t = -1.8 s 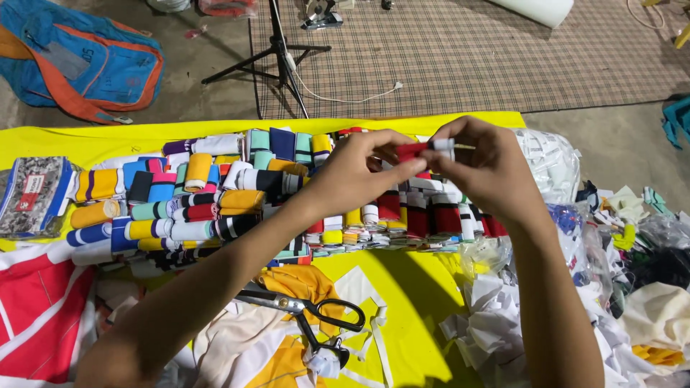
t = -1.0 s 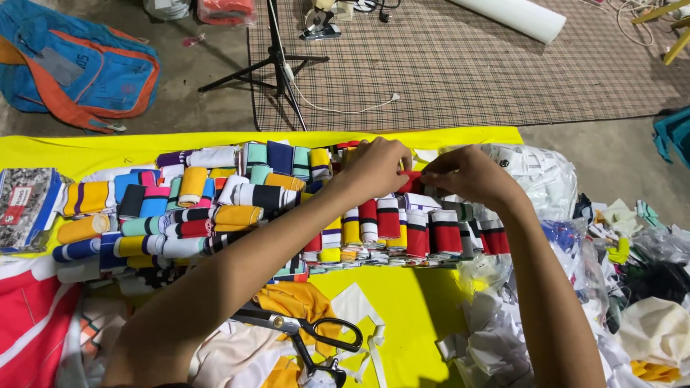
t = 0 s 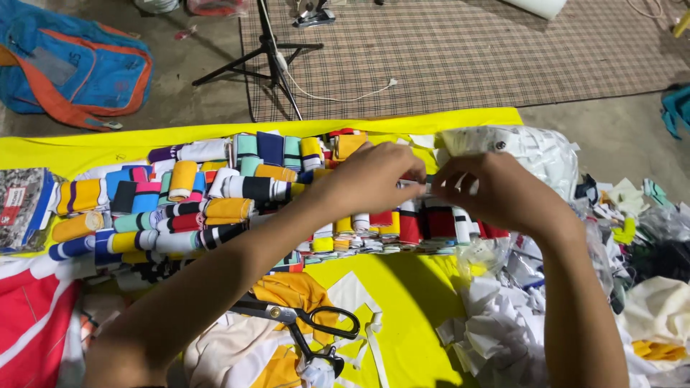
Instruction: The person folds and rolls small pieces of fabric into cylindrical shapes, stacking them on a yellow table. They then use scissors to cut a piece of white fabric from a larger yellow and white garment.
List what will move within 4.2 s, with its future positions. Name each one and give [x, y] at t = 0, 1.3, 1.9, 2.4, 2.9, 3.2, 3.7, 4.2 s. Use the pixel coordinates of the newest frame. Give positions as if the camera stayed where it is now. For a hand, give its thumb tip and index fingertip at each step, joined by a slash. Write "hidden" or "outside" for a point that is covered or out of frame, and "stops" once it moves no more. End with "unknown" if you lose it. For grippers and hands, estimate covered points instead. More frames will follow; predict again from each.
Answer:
red fabric roll with black and white stripes: [425, 190] [414, 162] [359, 172] [359, 172] [359, 172] [359, 172] [359, 172] hidden
red fabric roll with navy and white stripes: [381, 217] [381, 217] [381, 217] [379, 214] [374, 198] [331, 139] [329, 148] [327, 151]
left hand: [423, 188]/[419, 183] [403, 159]/[402, 153] [400, 155]/[403, 153] [316, 188]/[324, 183] [324, 188]/[326, 188] [340, 152]/[340, 135] [323, 147]/[324, 153] [317, 159]/[316, 156]
right hand: [437, 196]/[432, 193] [425, 160]/[432, 154] [417, 161]/[423, 151] [378, 219]/[386, 200] [375, 198]/[374, 191] [339, 140]/[343, 131] [328, 142]/[323, 133] [336, 151]/[333, 136]

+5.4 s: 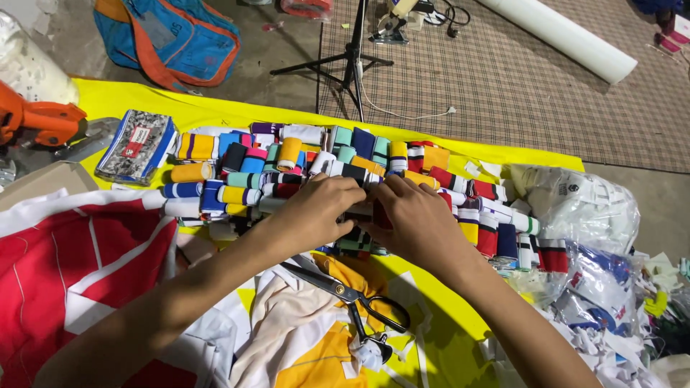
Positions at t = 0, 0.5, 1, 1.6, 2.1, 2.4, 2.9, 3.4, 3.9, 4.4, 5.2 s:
brown and white fabric roll: [360, 210] [363, 212] [376, 190] [379, 178] [417, 137] [399, 157] [387, 157] [464, 179] [462, 192] [452, 195] hidden
small red fabric roll with white edge: hidden hidden hidden [379, 196] [370, 158] [349, 151] [354, 149] [440, 161] [439, 179] [440, 184] [461, 166]
left hand: [351, 223]/[364, 201] [353, 222]/[363, 198] [371, 200]/[377, 180] [374, 193]/[381, 166] [365, 157]/[376, 138] [344, 132]/[359, 150] [377, 155]/[371, 151] [462, 174]/[460, 168] [458, 200]/[449, 183] [454, 203]/[452, 187] [456, 171]/[484, 151]
right hand: [374, 228]/[374, 200] [377, 223]/[369, 206] [388, 198]/[386, 187] [390, 187]/[386, 176] [419, 147]/[422, 141] [410, 165]/[412, 157] [390, 168]/[395, 160] [476, 189]/[477, 183] [480, 198]/[483, 192] [463, 201]/[469, 190] [461, 177]/[463, 165]

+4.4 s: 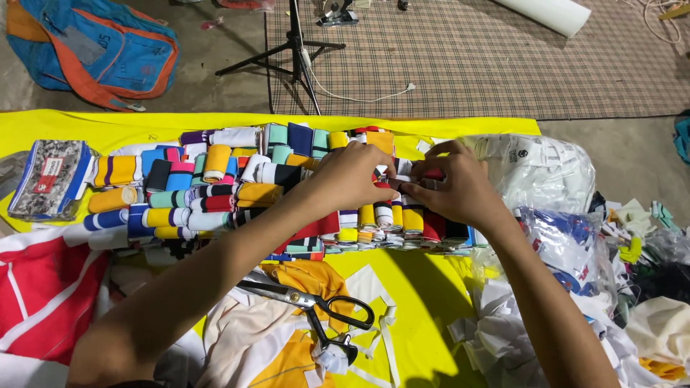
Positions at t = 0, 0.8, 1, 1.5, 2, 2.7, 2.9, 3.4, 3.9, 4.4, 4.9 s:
small red fabric roll with white edge: [382, 175] [393, 155] [399, 149] [403, 151] [434, 166] [433, 173] stops
red fabric strip with black and white border: [318, 225] [318, 225] [318, 225] [318, 225] [318, 225] [318, 225] [318, 225] [277, 230] [288, 226] [304, 244] [312, 237]
left hand: [392, 195]/[391, 177] [380, 164]/[410, 136] [389, 159]/[407, 136] [382, 151]/[388, 137] [428, 166]/[425, 154] [361, 173]/[365, 171] [287, 206]/[298, 198] [237, 252]/[251, 225] [268, 239]/[276, 238] [281, 227]/[293, 246] [291, 233]/[307, 240]
right hand: [407, 190]/[413, 177] [387, 169]/[390, 155] [393, 170]/[399, 163] [416, 156]/[416, 149] [447, 164]/[443, 156] [387, 211]/[387, 195] [329, 252]/[324, 227] [268, 244]/[277, 238] [273, 225]/[263, 209] [295, 243]/[283, 228] [297, 239]/[295, 221]

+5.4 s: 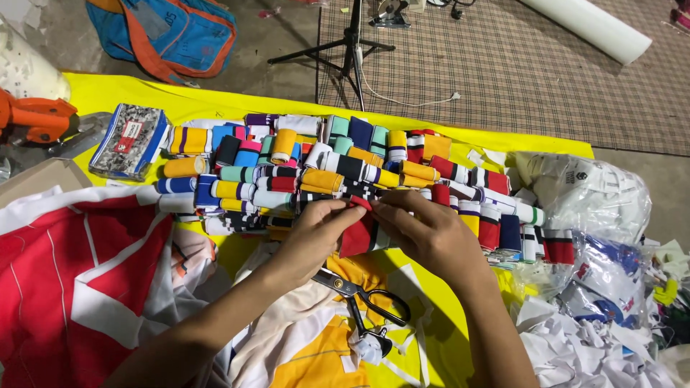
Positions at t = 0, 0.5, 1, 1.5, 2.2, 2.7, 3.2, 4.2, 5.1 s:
red fabric strip with black and white border: [361, 224] [357, 250] [353, 240] [360, 238] [360, 233] [361, 228] [424, 169] [438, 135] hidden
left hand: [371, 209]/[368, 211] [360, 237]/[363, 227] [352, 223]/[360, 206] [357, 234]/[358, 205] [356, 231]/[360, 215] [363, 233]/[366, 217] [425, 178]/[432, 159] [428, 135]/[433, 130] [418, 145]/[425, 150]
right hand: [384, 217]/[377, 215] [376, 247]/[384, 236] [369, 239]/[366, 234] [378, 236]/[374, 211] [377, 234]/[374, 217] [379, 245]/[377, 234] [446, 180]/[446, 162] [446, 145]/[452, 135] [455, 152]/[456, 146]

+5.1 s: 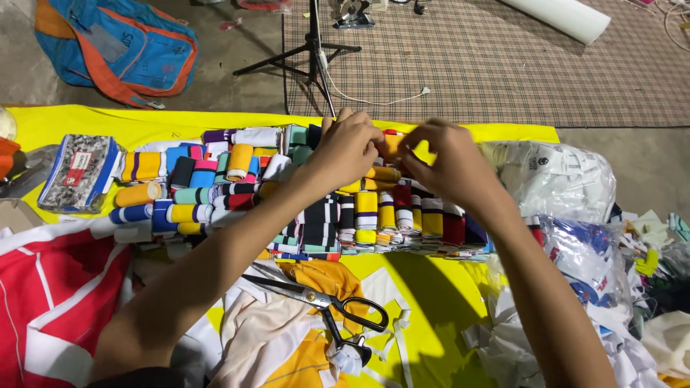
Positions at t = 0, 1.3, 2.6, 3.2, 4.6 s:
red, black and white fabric roll: [403, 206] [434, 154] [453, 167] [382, 159] hidden
left hand: [371, 150]/[379, 154] [437, 169]/[451, 148] [451, 168]/[456, 154] [377, 159]/[386, 144] [382, 159]/[387, 156]
right hand: [401, 155]/[403, 149] [455, 174]/[456, 153] [469, 178]/[468, 161] [397, 175]/[396, 155] [413, 176]/[413, 167]

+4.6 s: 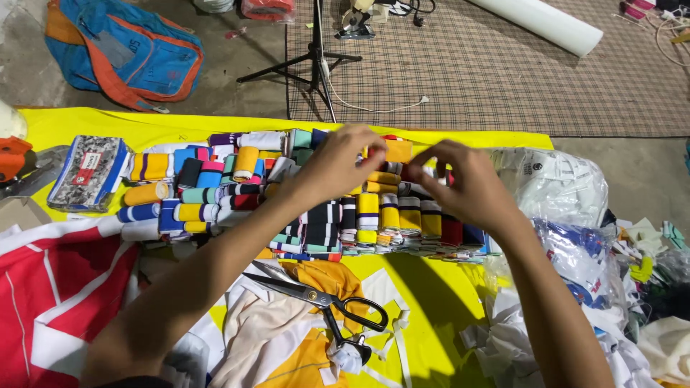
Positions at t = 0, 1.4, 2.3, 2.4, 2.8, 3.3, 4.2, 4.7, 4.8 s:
yellow fabric roll with purple and white stripes: [389, 211] [406, 140] [400, 148] [399, 149] [400, 145] hidden hidden hidden hidden
yellow fabric roll with purple and white stripes: [431, 218] [431, 218] [431, 218] [431, 218] [431, 218] [404, 217] [422, 151] [403, 143] [403, 145]
left hand: [383, 158]/[388, 155] [396, 142]/[398, 126] [393, 154]/[396, 149] [393, 154]/[394, 151] [393, 147]/[389, 156] [388, 231]/[397, 222] [415, 163]/[425, 144] [397, 141]/[396, 140] [393, 141]/[393, 142]
right hand: [413, 174]/[413, 166] [424, 142]/[417, 132] [403, 159]/[404, 150] [403, 157]/[403, 150] [409, 153]/[408, 149] [416, 243]/[412, 224] [427, 163]/[430, 138] [412, 145]/[413, 136] [410, 144]/[412, 137]

